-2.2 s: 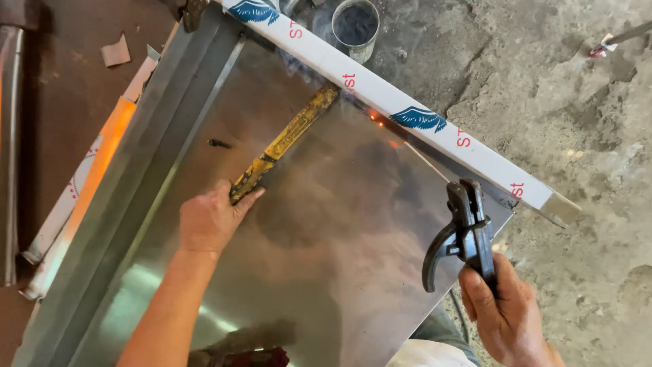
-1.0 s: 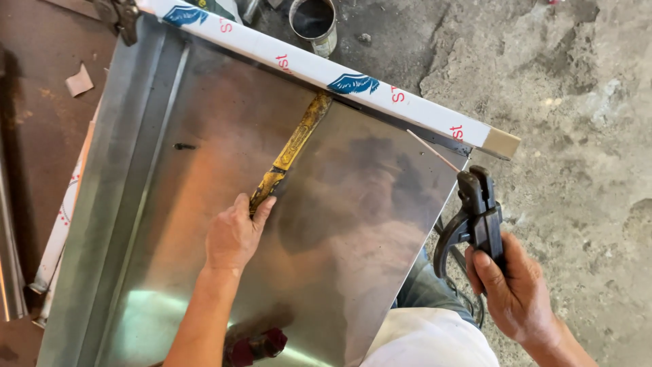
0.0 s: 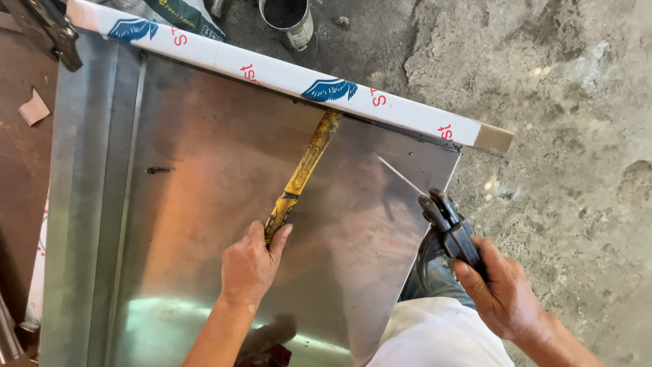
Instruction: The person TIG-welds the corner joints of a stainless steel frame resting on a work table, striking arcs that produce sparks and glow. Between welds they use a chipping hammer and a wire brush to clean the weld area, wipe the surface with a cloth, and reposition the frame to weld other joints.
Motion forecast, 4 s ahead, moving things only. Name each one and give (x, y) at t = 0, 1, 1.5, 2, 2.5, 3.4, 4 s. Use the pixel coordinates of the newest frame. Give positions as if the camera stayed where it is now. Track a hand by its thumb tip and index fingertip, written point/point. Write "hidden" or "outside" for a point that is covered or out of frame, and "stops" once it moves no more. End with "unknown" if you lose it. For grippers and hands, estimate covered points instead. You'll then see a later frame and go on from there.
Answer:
black electrode holder with welding rod: (454, 236) (492, 292) (491, 298) (557, 268) (589, 211) (610, 231) (377, 236)
yellow-handled hammer: (303, 173) (319, 164) stops
left hand: (288, 229)/(262, 242) (402, 169)/(413, 135) (404, 169)/(413, 139) (399, 155)/(425, 122) (424, 163)/(424, 135) (445, 144)/(432, 104) (256, 273)/(241, 269)
right hand: (461, 267)/(461, 252) (498, 313)/(499, 291) (502, 311)/(499, 280) (558, 287)/(547, 272) (595, 220)/(576, 215) (615, 249)/(595, 238) (386, 270)/(392, 237)

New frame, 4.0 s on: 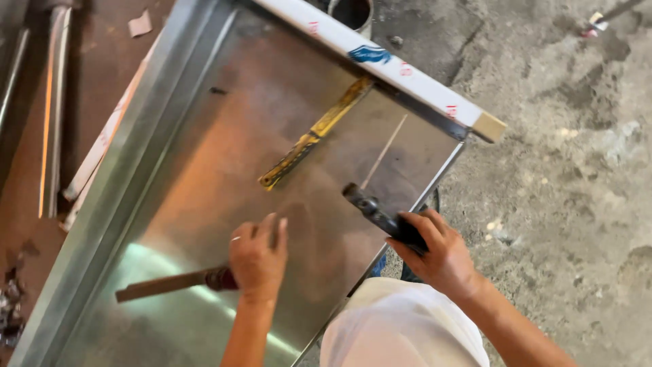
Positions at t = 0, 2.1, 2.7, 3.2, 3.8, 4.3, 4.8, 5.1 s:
black electrode holder with welding rod: (389, 221) (338, 222) stops
yellow-handled hammer: (318, 131) (353, 185) (524, 318) (536, 304) (552, 302) (563, 302) (595, 260) (601, 184)
flat steel chisel bar with maroon cloth-wrapped handle: (196, 280) hidden (419, 249) (320, 82) (339, 121) (376, 113) (410, 92) (442, 47)
right hand: (392, 242)/(404, 214) (354, 180)/(360, 157) (528, 334)/(536, 302) (549, 315)/(557, 287) (570, 303)/(576, 279) (581, 303)/(586, 279) (630, 263)/(628, 222) (633, 175)/(615, 186)

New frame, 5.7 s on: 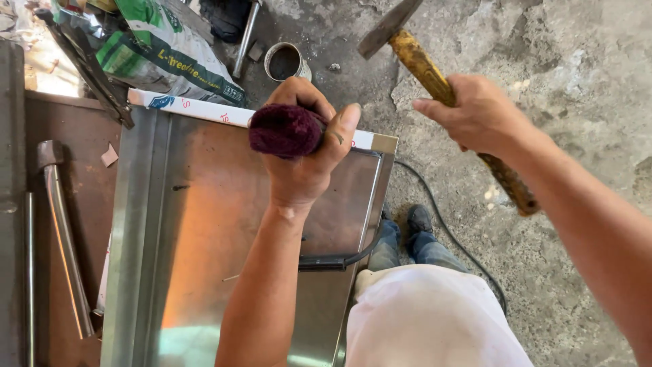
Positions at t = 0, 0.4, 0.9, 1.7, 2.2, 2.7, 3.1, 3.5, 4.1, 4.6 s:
black electrode holder with welding rod: (311, 263) (311, 263) (311, 263) (311, 263) (311, 263) (311, 263) (311, 263) (311, 263) (303, 271) (423, 244)
yellow-handled hammer: (454, 110) (442, 114) (417, 148) (398, 130) (381, 133) (442, 124) (417, 164) (295, 220) (296, 215) (296, 215)
flat steel chisel bar with maroon cloth-wrapped handle: (292, 131) (291, 127) (264, 131) (182, 168) (223, 170) (283, 202) outside outside (231, 362) (263, 295)
left hand: (354, 110)/(327, 126) (349, 120)/(323, 130) (335, 118)/(310, 131) (278, 127)/(257, 141) (298, 134)/(273, 149) (365, 150)/(331, 162) (111, 325)/(125, 295) (217, 346)/(184, 341) (286, 342)/(270, 320) (294, 253)/(279, 256)
right hand: (423, 112)/(440, 122) (409, 122)/(427, 127) (405, 139)/(418, 144) (371, 140)/(389, 139) (358, 156)/(369, 148) (405, 135)/(425, 138) (388, 178)/(404, 177) (286, 224)/(290, 216) (328, 277)/(326, 264) (433, 277)/(444, 255)

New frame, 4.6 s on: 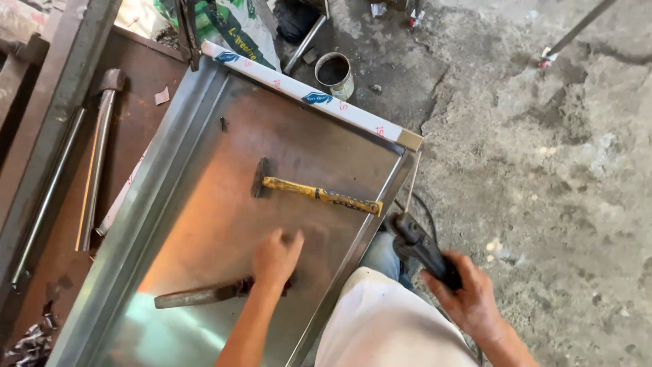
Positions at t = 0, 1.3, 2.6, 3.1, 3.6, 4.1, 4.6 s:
black electrode holder with welding rod: (423, 250) (421, 218) (398, 193) (392, 189) (401, 198) (397, 195) (391, 195)
yellow-handled hammer: (317, 194) (321, 175) (301, 170) (299, 172) (294, 177) stops
left hand: (301, 240)/(287, 242) (329, 194)/(313, 196) (310, 188)/(297, 196) (309, 190)/(293, 198) stops
right hand: (427, 278)/(441, 258) (439, 264)/(443, 246) (418, 239)/(425, 219) (413, 232)/(422, 215) (418, 230)/(429, 212) (414, 227)/(424, 210) (408, 227)/(420, 210)

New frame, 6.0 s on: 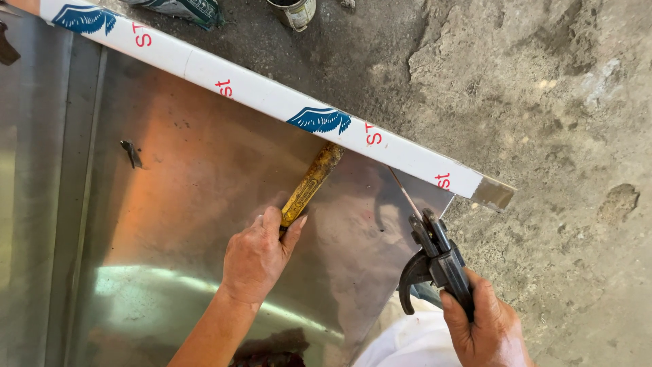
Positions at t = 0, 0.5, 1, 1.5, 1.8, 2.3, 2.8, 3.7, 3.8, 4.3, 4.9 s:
black electrode holder with welding rod: (444, 265) (443, 264) (439, 263) (439, 263) (440, 262) (439, 264) (441, 267) (460, 289) (458, 289) (444, 277) (429, 274)
yellow-handled hammer: (290, 211) (285, 211) (281, 212) (279, 214) (279, 215) (283, 217) (295, 218) (299, 212) (302, 211) (335, 218) (336, 216)
left hand: (302, 219)/(278, 219) (298, 219)/(273, 223) (296, 215)/(270, 216) (295, 217)/(269, 217) (293, 218)/(268, 225) (295, 218)/(269, 222) (292, 224)/(275, 214) (298, 213)/(273, 210) (299, 213)/(273, 219) (311, 208)/(284, 213) (312, 209)/(286, 213)
right hand: (447, 297)/(462, 270) (447, 298)/(463, 272) (442, 295)/(458, 268) (441, 295)/(456, 268) (442, 294)/(457, 267) (441, 294)/(456, 268) (447, 294)/(454, 270) (460, 316)/(472, 293) (458, 317)/(472, 295) (441, 308)/(453, 288) (429, 302)/(440, 282)

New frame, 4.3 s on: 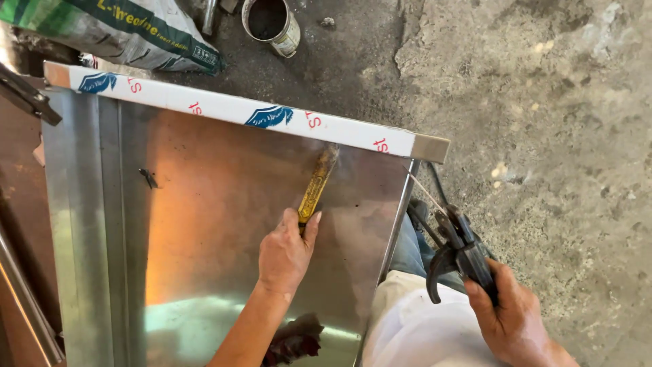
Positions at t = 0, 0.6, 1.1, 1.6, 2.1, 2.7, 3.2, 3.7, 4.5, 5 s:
black electrode holder with welding rod: (469, 255) (449, 254) (459, 254) (431, 294) (437, 264) (510, 197) (502, 82) (438, 13) (313, 184) (314, 180)
yellow-handled hammer: (307, 209) (310, 213) (313, 219) (285, 212) (257, 209) (319, 257) stops
left hand: (319, 215)/(297, 225) (321, 216)/(298, 225) (322, 219)/(300, 226) (306, 226)/(307, 244) (255, 232)/(254, 244) (231, 157)/(192, 140) (232, 162)/(188, 146) (362, 261)/(344, 250) (395, 269)/(371, 256) (436, 244)/(404, 236)
right hand: (473, 287)/(482, 265) (455, 282)/(463, 260) (463, 284)/(472, 261) (445, 313)/(450, 284) (451, 293)/(454, 261) (520, 222)/(524, 193) (507, 123)/(514, 106) (448, 57)/(453, 32) (341, 200)/(317, 188) (335, 183)/(314, 189)

